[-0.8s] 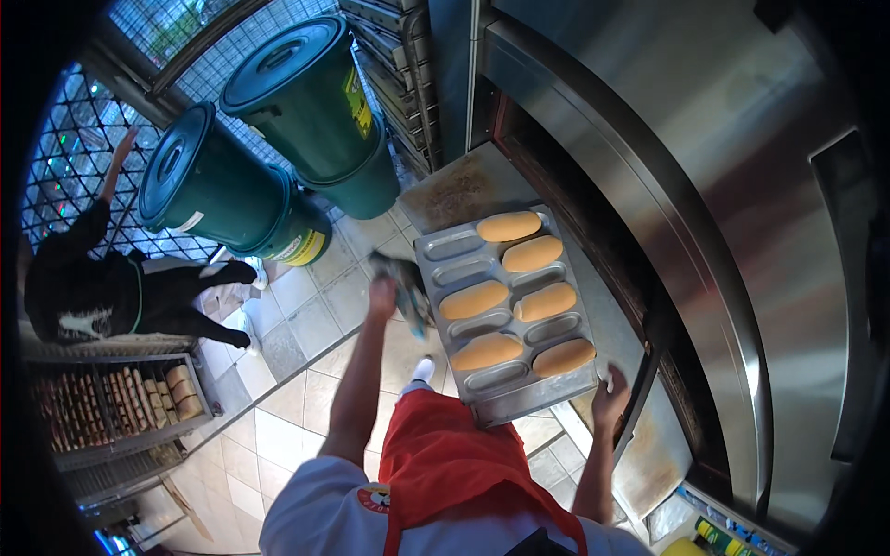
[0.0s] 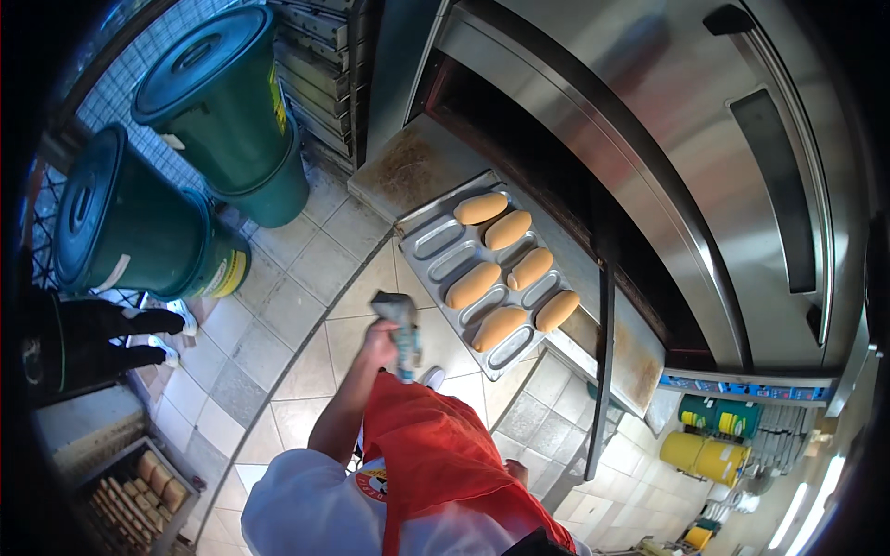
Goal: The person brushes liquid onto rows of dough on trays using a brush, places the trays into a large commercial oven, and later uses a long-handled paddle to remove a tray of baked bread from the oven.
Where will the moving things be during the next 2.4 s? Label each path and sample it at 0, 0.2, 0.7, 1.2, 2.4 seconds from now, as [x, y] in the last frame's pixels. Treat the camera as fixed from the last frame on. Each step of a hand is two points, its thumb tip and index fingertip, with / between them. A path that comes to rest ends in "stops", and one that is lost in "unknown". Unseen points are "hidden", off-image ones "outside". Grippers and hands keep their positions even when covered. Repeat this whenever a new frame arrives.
metal baking tray with bread rolls: [489, 275] [488, 273] [484, 274] [505, 325] [329, 510]
gray and blue cloth rag: [400, 331] [443, 321] [415, 296] [455, 368] [343, 516]
long dark oven paddle: [605, 341] [605, 341] [605, 341] [613, 331] [748, 529]
left hand: [394, 322]/[405, 312] [431, 298]/[435, 295] [413, 275]/[413, 275] [438, 351]/[438, 344] [324, 514]/[320, 504]
right hand: [509, 463]/[505, 457] [519, 462]/[516, 455] [524, 482]/[520, 478] [593, 421]/[611, 412] outside/[639, 549]

